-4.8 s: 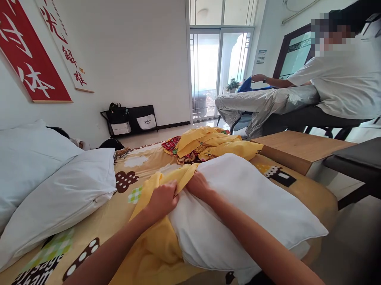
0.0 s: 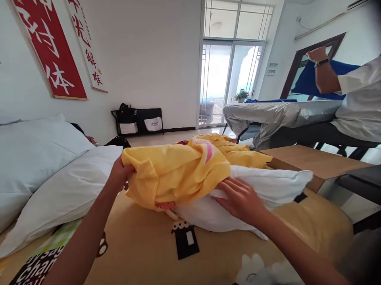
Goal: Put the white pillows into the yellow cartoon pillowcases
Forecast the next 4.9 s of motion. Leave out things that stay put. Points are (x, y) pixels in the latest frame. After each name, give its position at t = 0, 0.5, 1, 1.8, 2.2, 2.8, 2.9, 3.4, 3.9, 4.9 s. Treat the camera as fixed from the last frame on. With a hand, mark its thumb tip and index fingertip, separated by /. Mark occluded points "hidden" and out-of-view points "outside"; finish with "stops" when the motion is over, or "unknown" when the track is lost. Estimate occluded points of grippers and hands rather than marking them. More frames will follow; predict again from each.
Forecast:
white pillow: (232, 204) (227, 205) (236, 212) (230, 194) (236, 199) (230, 197) (230, 197) (231, 203) (226, 191) (226, 192)
yellow cartoon pillowcase: (173, 176) (161, 190) (173, 185) (174, 187) (178, 191) (177, 199) (177, 200) (174, 201) (175, 188) (178, 185)
right hand: (220, 190)/(218, 188) (184, 181)/(178, 163) unknown

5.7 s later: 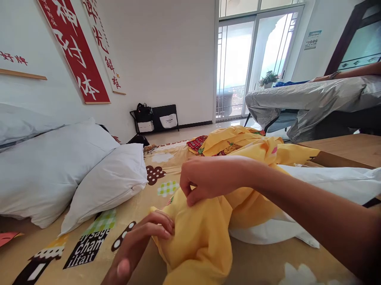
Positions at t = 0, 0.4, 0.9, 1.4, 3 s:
white pillow: (280, 206) (292, 208) (303, 205) (296, 203) (287, 201)
yellow cartoon pillowcase: (214, 207) (217, 208) (213, 202) (213, 202) (216, 192)
right hand: (188, 204)/(193, 205) (193, 209)/(195, 206) (164, 182)/(168, 191) (169, 178)/(172, 187) (174, 203)/(176, 193)

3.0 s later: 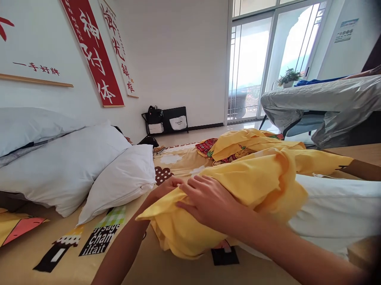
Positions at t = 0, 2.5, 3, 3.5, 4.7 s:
white pillow: (304, 214) (275, 188) (259, 200) (258, 194) (254, 203)
yellow cartoon pillowcase: (223, 198) (186, 176) (179, 202) (174, 204) (182, 215)
right hand: (180, 205)/(183, 195) (204, 195)/(206, 195) (235, 244)/(219, 233) (235, 198)/(219, 194) (225, 234)/(234, 238)

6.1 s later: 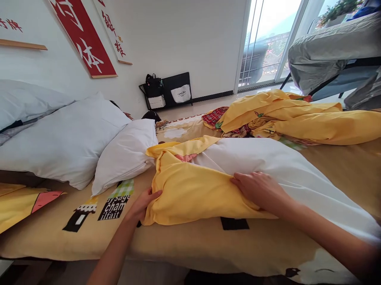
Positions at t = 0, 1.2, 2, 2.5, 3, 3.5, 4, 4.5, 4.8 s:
white pillow: (259, 168) (280, 166) (283, 172) (289, 175) (287, 174) (283, 173) (282, 174) (286, 172) (280, 175)
yellow cartoon pillowcase: (193, 186) (204, 198) (201, 204) (205, 198) (202, 201) (199, 200) (200, 199) (202, 201) (191, 213)
left hand: (163, 191)/(165, 187) (155, 210)/(158, 201) (159, 228)/(156, 217) (161, 222)/(163, 217) (154, 202)/(156, 200) (163, 224)/(159, 205) (153, 226)/(149, 212) (158, 252)/(160, 248) (156, 201)/(154, 192)
right hand: (233, 179)/(241, 187) (259, 182)/(262, 191) (216, 230)/(210, 230) (178, 248)/(180, 223) (183, 255)/(186, 256) (184, 264)/(182, 246) (188, 246)/(186, 239) (189, 239)/(191, 233) (195, 201)/(189, 189)

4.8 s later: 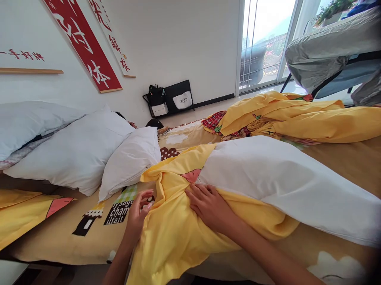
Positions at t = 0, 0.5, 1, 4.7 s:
white pillow: (271, 174) (266, 173) (271, 176) (254, 174)
yellow cartoon pillowcase: (188, 214) (187, 212) (189, 212) (189, 161)
left hand: (154, 202)/(153, 194) (154, 186)/(156, 190) (170, 182)/(173, 180) unknown
right hand: (191, 202)/(186, 190) (209, 190)/(203, 179) (217, 194)/(211, 189) (261, 119)/(260, 126)

